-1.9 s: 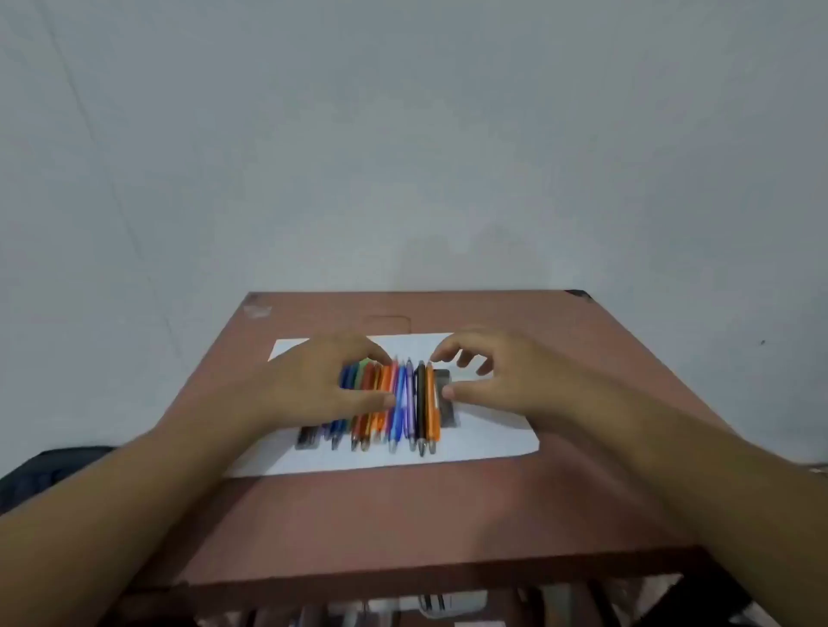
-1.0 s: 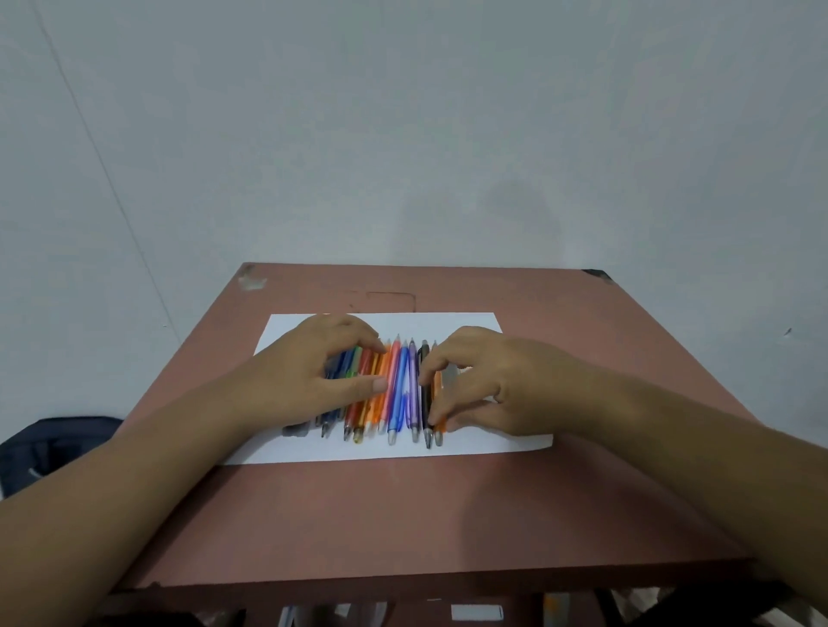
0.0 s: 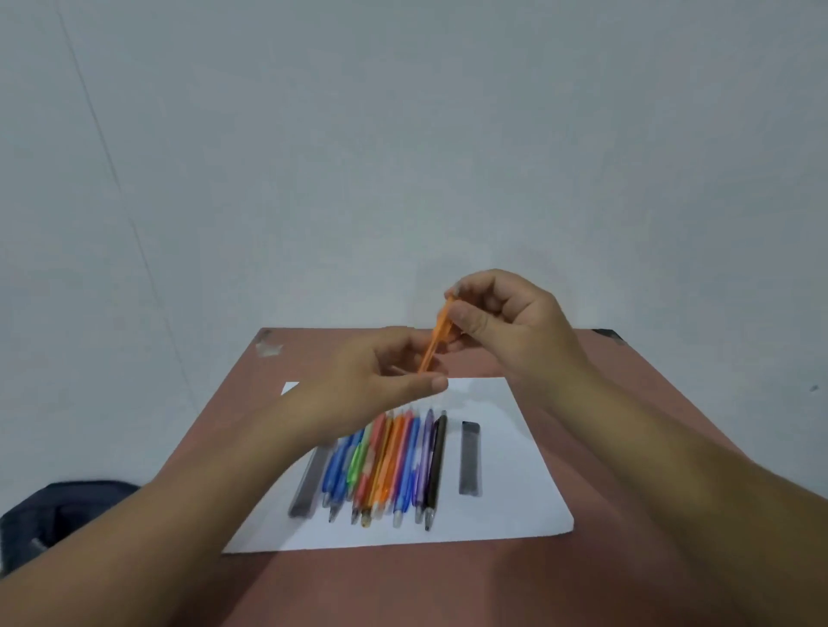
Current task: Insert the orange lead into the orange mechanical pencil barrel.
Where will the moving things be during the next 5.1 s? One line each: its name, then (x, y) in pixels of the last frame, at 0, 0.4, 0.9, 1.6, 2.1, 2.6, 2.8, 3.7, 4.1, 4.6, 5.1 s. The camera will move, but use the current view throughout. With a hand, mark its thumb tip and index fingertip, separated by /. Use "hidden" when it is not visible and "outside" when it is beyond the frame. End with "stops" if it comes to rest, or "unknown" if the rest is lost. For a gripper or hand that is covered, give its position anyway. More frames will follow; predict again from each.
orange mechanical pencil: (435, 340) (397, 340) (381, 371) (381, 373) (386, 372) (382, 371) (384, 371) (421, 375) stops
small clear pencil end cap: (450, 295) (440, 318) hidden hidden hidden (447, 384) stops
tiny pencil eraser: hidden hidden (426, 366) (423, 369) (430, 368) (446, 401) stops
left hand: (442, 375)/(450, 355) (392, 350)/(408, 344) (380, 379)/(383, 381) (376, 381)/(378, 383) (380, 382)/(387, 381) (380, 380)/(385, 380) (381, 380)/(387, 378) (388, 374)/(395, 372) (384, 373)/(389, 365) (375, 365)/(385, 362) (377, 365)/(385, 363)
right hand: (453, 308)/(452, 301) (442, 310)/(441, 303) (450, 383)/(442, 377) (444, 381)/(438, 370) (435, 369)/(436, 370) (449, 398)/(448, 398) (445, 378)/(443, 368) (463, 370)/(454, 367) (465, 371)/(453, 364) (474, 427)/(454, 410) (473, 440)/(458, 427)

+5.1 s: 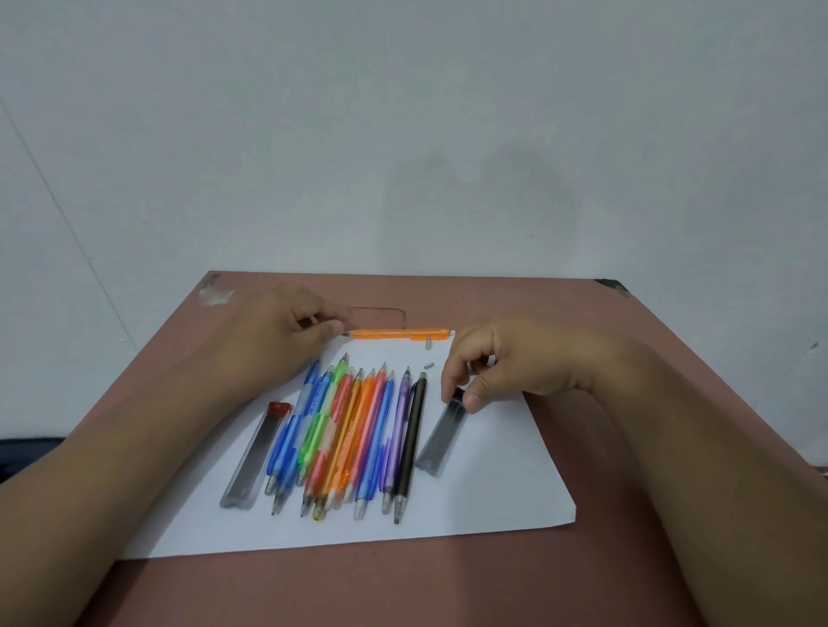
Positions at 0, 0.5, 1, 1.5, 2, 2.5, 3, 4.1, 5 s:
lead refill case with black cap: (441, 433) (429, 357) (398, 299) (407, 296) (399, 332) (393, 325) (400, 320) (422, 292) (417, 298)
left hand: (343, 319)/(354, 317) (365, 322)/(375, 318) (390, 330)/(398, 305) (405, 335)/(409, 294) (382, 300)/(389, 268) (385, 303)/(387, 295) (368, 280)/(387, 303) (378, 304)/(395, 298) (375, 299)/(393, 299)
right hand: (457, 410)/(439, 395) (452, 344)/(448, 332) (422, 309)/(426, 253) (410, 308)/(400, 286) (395, 335)/(384, 313) (396, 348)/(379, 313) (401, 339)/(388, 308) (441, 292)/(418, 263) (435, 293)/(412, 257)

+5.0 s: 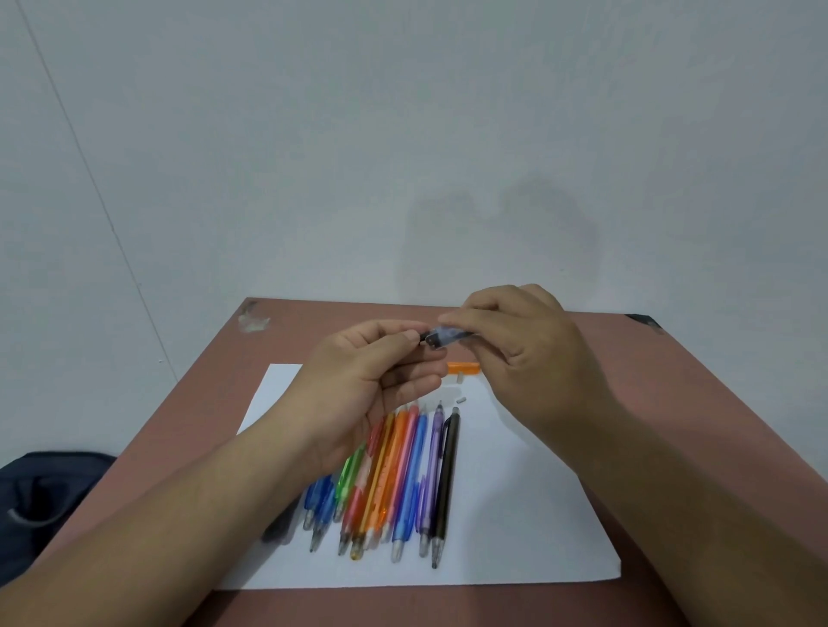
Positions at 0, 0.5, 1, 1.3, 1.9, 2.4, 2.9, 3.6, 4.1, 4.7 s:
lead refill case with black cap: (453, 335) (452, 333) (458, 331) (462, 330) (452, 339) (460, 328) (459, 330) (446, 342) (457, 333) (450, 352)
thin pencil lead: hidden hidden hidden hidden hidden hidden (422, 345) (412, 353) (414, 351) (409, 356)
left hand: (413, 336)/(430, 335) (412, 330)/(430, 341) (417, 336)/(432, 345) (417, 333)/(431, 342) (414, 330)/(431, 342) (399, 324)/(428, 338) stops
right hand: (471, 330)/(449, 295) (472, 333)/(446, 289) (471, 334)/(445, 280) (471, 334)/(452, 260) (470, 339)/(441, 292) (469, 338)/(450, 279) (470, 338)/(444, 285) (475, 341)/(433, 294) (470, 345)/(432, 280) (476, 352)/(430, 309)

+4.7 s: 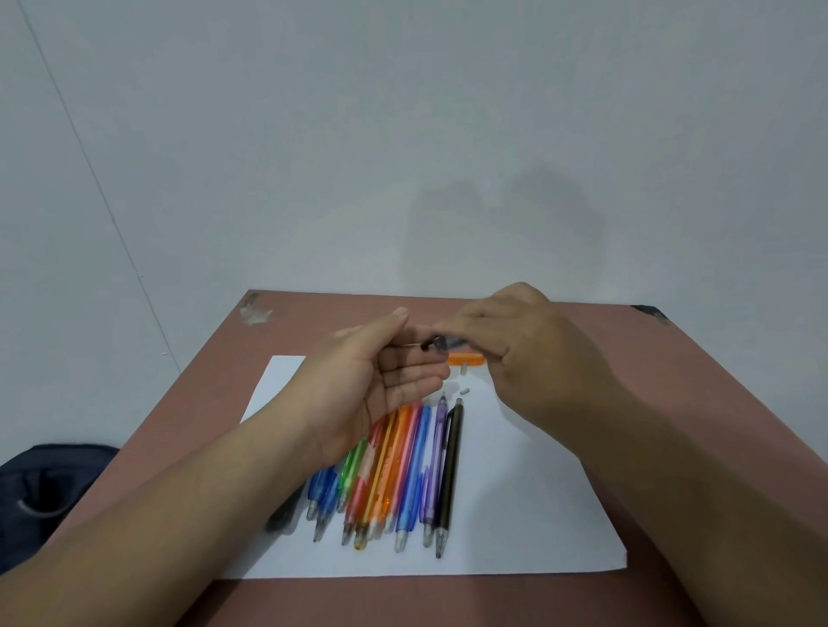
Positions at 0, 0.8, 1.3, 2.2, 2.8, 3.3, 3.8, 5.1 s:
lead refill case with black cap: (453, 343) (460, 327) (461, 328) (470, 325) (473, 307) (469, 327) (478, 333) (525, 477)
thin pencil lead: (411, 346) (434, 338) (437, 337) (413, 322) (357, 294) (363, 295) (367, 297) (441, 313)
left hand: (406, 312)/(434, 336) (420, 341)/(427, 348) (415, 334)/(423, 343) (379, 315)/(389, 325) (323, 292)/(337, 302) (331, 294)/(345, 306) (334, 297)/(346, 308) (418, 305)/(430, 306)
right hand: (479, 342)/(433, 299) (464, 336)/(448, 253) (463, 335)/(449, 255) (471, 334)/(456, 256) (469, 326)/(465, 258) (452, 328)/(469, 286) (458, 338)/(462, 287) (464, 330)/(456, 332)

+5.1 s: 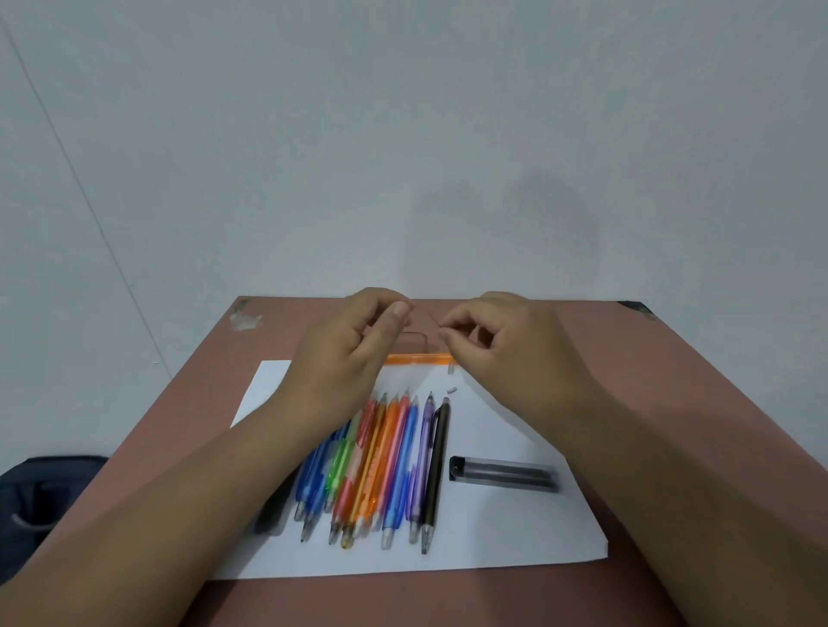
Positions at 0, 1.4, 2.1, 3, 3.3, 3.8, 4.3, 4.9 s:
orange mechanical pencil: (419, 358) (404, 326) (401, 326) (406, 330) (405, 329) (406, 329) (399, 318) (389, 319)
tiny pencil eraser: (452, 390) (452, 390) (452, 390) (452, 390) (452, 390) (452, 390) (452, 390) (450, 347)
thin pencil lead: (426, 314) (486, 257) (447, 295) (427, 311) (426, 312) hidden hidden hidden
left hand: (402, 306)/(415, 307) (386, 328)/(405, 336) (380, 329)/(408, 326) (390, 329)/(412, 321) (390, 329)/(412, 321) (389, 333)/(414, 327) (385, 330)/(394, 336) (371, 325)/(380, 327)
right hand: (448, 330)/(441, 332) (477, 277)/(473, 272) (452, 298)/(448, 287) (450, 308)/(445, 300) (446, 311)/(444, 303) (438, 312)/(434, 292) (469, 322)/(456, 319) (459, 373)/(463, 388)

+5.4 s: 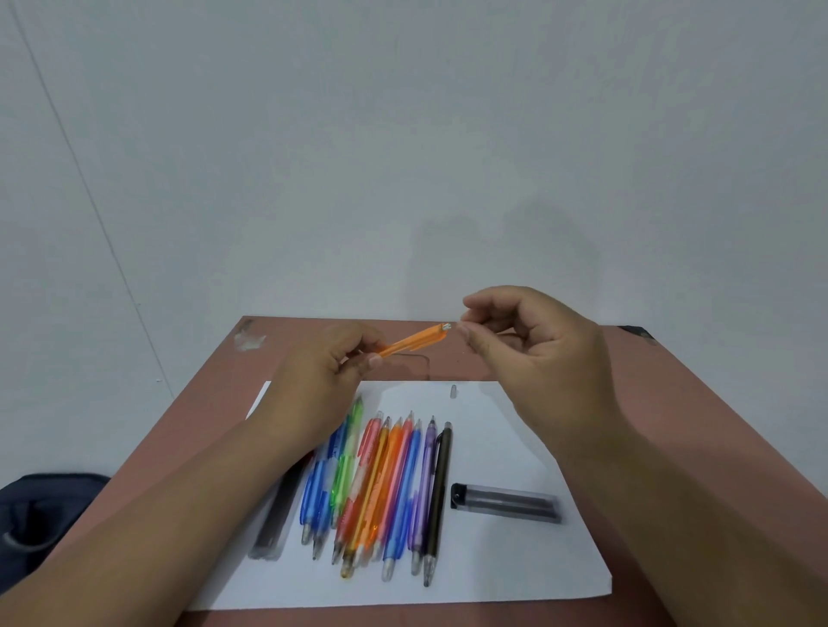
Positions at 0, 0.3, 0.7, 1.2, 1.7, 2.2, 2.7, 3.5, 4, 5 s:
orange mechanical pencil: (399, 346) (400, 347) (398, 348) (380, 340) (393, 346) (396, 346) (416, 348) (528, 349) stops
small clear pencil end cap: (454, 392) (454, 392) (454, 392) (454, 386) (451, 336) (453, 338) (472, 326) (587, 298) (592, 304) (594, 303)
tiny pencil eraser: (452, 326) (455, 328) (460, 349) (432, 325) hidden hidden hidden hidden hidden hidden
left hand: (375, 352)/(387, 355) (379, 353)/(391, 354) (362, 345)/(382, 342) (349, 343)/(361, 343) (361, 347)/(371, 350) (361, 345)/(373, 347) (388, 362)/(402, 358) (427, 342)/(482, 412) (416, 342)/(481, 406) (414, 339)/(481, 406)
right hand: (464, 327)/(470, 300) (462, 330)/(461, 302) (465, 342)/(452, 317) (452, 391)/(443, 383) (466, 336)/(462, 330) (466, 338)/(462, 335) (476, 318)/(461, 322) (577, 291)/(557, 297) (578, 298)/(556, 286) (581, 294)/(550, 279)

